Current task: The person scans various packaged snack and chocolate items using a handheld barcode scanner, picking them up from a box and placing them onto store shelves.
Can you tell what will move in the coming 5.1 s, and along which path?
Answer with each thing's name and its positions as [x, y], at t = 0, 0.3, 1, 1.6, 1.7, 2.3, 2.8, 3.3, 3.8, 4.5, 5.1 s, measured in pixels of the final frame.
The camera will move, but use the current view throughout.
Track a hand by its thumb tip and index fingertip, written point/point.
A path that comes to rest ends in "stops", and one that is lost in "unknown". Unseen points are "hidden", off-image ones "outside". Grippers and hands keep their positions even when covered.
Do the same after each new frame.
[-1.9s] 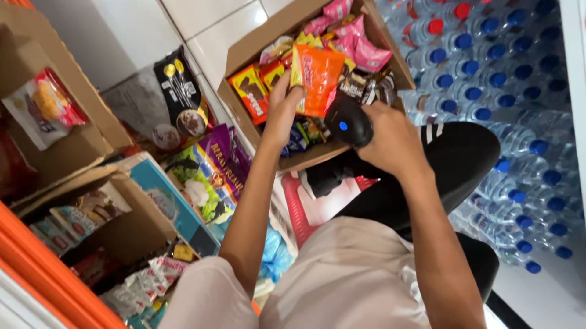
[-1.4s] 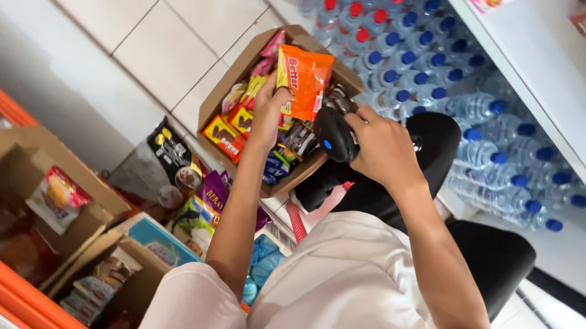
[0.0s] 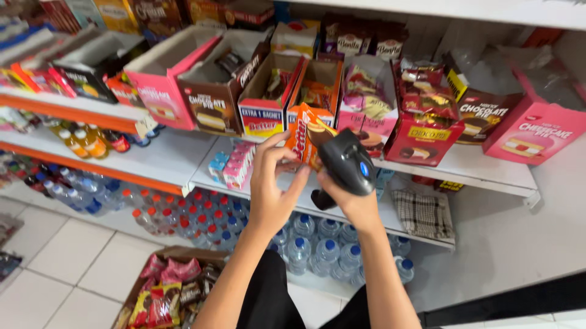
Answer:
black handheld barcode scanner: [346, 164] [352, 137] [324, 144] [306, 168] [300, 172] [196, 267] [207, 271] [187, 281] [163, 309] [262, 217] [297, 133]
orange Better biscuit packet: [309, 137] [305, 105] [302, 100] [306, 85] [298, 98] stops
red and yellow Better biscuit packet: [157, 306] [157, 306] [157, 306] [157, 306] [157, 306] [157, 306] [142, 310] [154, 305] [178, 287] [237, 244] [261, 122]
left hand: [306, 168]/[293, 152] [305, 124]/[293, 116] [307, 115]/[311, 104] [312, 96]/[307, 97] [296, 103]/[294, 101] [171, 301]/[171, 297] [165, 322]/[138, 298] [142, 317]/[141, 300] [166, 308]/[167, 286] [212, 244]/[218, 234] [252, 143]/[246, 131]
right hand: [321, 178]/[326, 161] [328, 147]/[334, 133] [300, 152]/[306, 141] [286, 174]/[289, 168] [280, 177]/[283, 173] [185, 283]/[185, 280] [196, 286]/[197, 283] [184, 295]/[188, 289] [181, 314]/[168, 296] [244, 235]/[247, 224] [272, 132]/[279, 123]

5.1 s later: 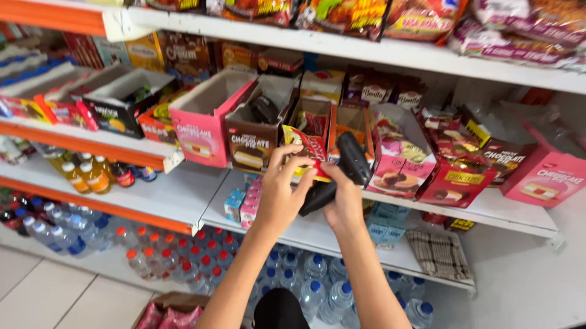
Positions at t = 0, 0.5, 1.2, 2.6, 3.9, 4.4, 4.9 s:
black handheld barcode scanner: [351, 163] [354, 136] [323, 119] [259, 239] outside outside [213, 299]
red and yellow Better biscuit packet: [307, 151] [309, 129] [301, 135] hidden hidden hidden hidden
left hand: [314, 171]/[310, 159] [310, 148]/[307, 131] [304, 149]/[300, 139] [228, 278]/[232, 269] outside outside outside/[205, 322]
right hand: [326, 161]/[333, 153] [333, 144]/[338, 137] [317, 138]/[320, 137] [250, 260]/[253, 250] outside outside [205, 326]/[206, 309]

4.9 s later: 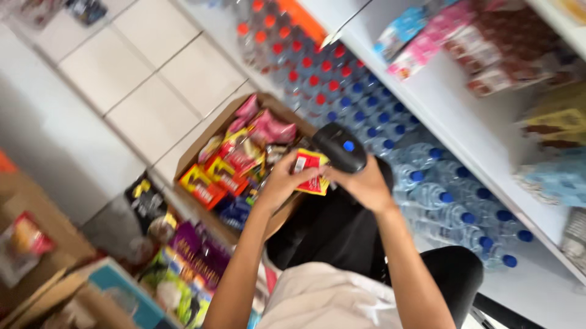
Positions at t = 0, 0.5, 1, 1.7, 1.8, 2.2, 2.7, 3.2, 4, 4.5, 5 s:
black handheld barcode scanner: [340, 148] [484, 167] outside outside outside outside outside [294, 179] [280, 192] [283, 180] [332, 183]
red and yellow Better biscuit packet: [311, 172] [580, 127] hidden hidden hidden outside hidden hidden hidden hidden hidden
red and yellow Better biscuit packet: [241, 151] [241, 151] [241, 151] [241, 151] [241, 151] [241, 151] [241, 151] [241, 151] [236, 164] [257, 178] [314, 168]
left hand: [315, 171]/[315, 161] [436, 145]/[451, 136] outside outside outside outside [485, 106]/[494, 94] [240, 188]/[242, 183] [249, 168]/[230, 154] [242, 179]/[245, 163] [316, 174]/[309, 156]
right hand: [323, 170]/[327, 153] [443, 167]/[456, 153] outside outside outside outside [581, 127]/outside [301, 189]/[296, 171] [284, 202]/[281, 190] [286, 191]/[285, 178] [344, 195]/[340, 179]

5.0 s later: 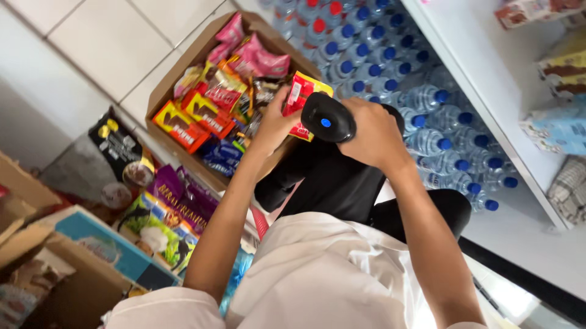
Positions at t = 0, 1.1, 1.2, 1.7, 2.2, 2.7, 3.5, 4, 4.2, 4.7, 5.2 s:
black handheld barcode scanner: [328, 118] outside outside outside outside outside [585, 119] [290, 118] [294, 128] [299, 126] [282, 133]
red and yellow Better biscuit packet: [305, 103] outside outside outside outside outside hidden hidden hidden hidden hidden
red and yellow Better biscuit packet: [224, 88] [224, 88] [224, 88] [224, 88] [224, 88] [224, 88] [224, 88] [231, 102] [230, 105] [227, 112] [242, 104]
left hand: [308, 109]/[301, 88] outside outside unknown
right hand: [340, 132]/[338, 113] outside outside outside outside outside [523, 118]/[545, 98] [281, 134]/[285, 124] [286, 140]/[289, 128] [291, 141]/[295, 132] [281, 149]/[283, 138]

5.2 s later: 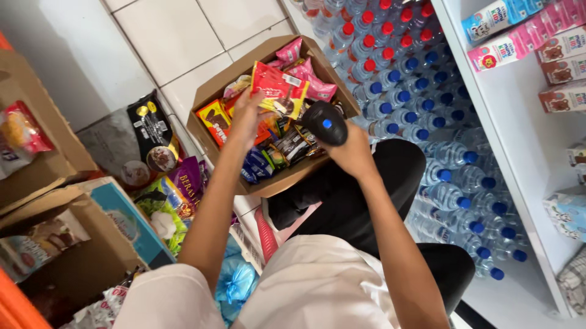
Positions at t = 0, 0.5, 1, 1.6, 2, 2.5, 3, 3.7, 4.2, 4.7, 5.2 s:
black handheld barcode scanner: [325, 123] [349, 113] [431, 114] outside outside outside outside outside outside [303, 125] [315, 128]
red and yellow Better biscuit packet: [279, 90] [301, 93] [389, 117] outside outside hidden hidden hidden hidden hidden hidden
pink and cream Choco Pie packet: [236, 87] [236, 87] [236, 87] [236, 87] [236, 87] [236, 87] [236, 87] [236, 87] [236, 87] [236, 87] [237, 70]
left hand: [260, 92]/[260, 85] [276, 95]/[279, 84] [355, 105]/[363, 91] [543, 191]/outside outside outside unknown
right hand: [319, 140]/[324, 129] [332, 124]/[333, 122] [394, 129]/[406, 116] [550, 186]/[568, 178] outside outside outside outside outside [294, 142]/[300, 129] [305, 143]/[312, 132]

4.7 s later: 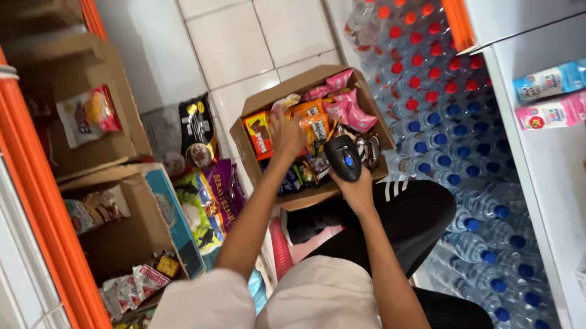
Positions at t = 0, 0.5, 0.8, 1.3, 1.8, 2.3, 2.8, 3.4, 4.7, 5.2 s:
black handheld barcode scanner: [343, 158] [353, 163] [371, 159] [458, 211] [465, 245] [537, 223] [548, 233] [548, 239] [483, 255] [517, 259]
pink and cream Choco Pie packet: [286, 102] [295, 104] [317, 132] [379, 176] [404, 176] [428, 196] [445, 194] [442, 211] [441, 184] [444, 203]
left hand: [299, 126]/[301, 116] [291, 120]/[293, 107] [313, 140]/[306, 129] [383, 185]/[412, 170] [409, 184]/[431, 178] [443, 208]/[456, 192] [495, 230]/[522, 179] [483, 226]/[497, 209] [472, 192]/[475, 185] [473, 201]/[483, 179]
right hand: [333, 172]/[340, 162] [341, 174]/[349, 166] [351, 170]/[354, 162] [424, 215]/[436, 195] [451, 265]/[467, 252] [499, 220]/[505, 214] [510, 232]/[522, 224] [506, 235]/[519, 228] [458, 266]/[467, 254] [484, 254]/[490, 245]

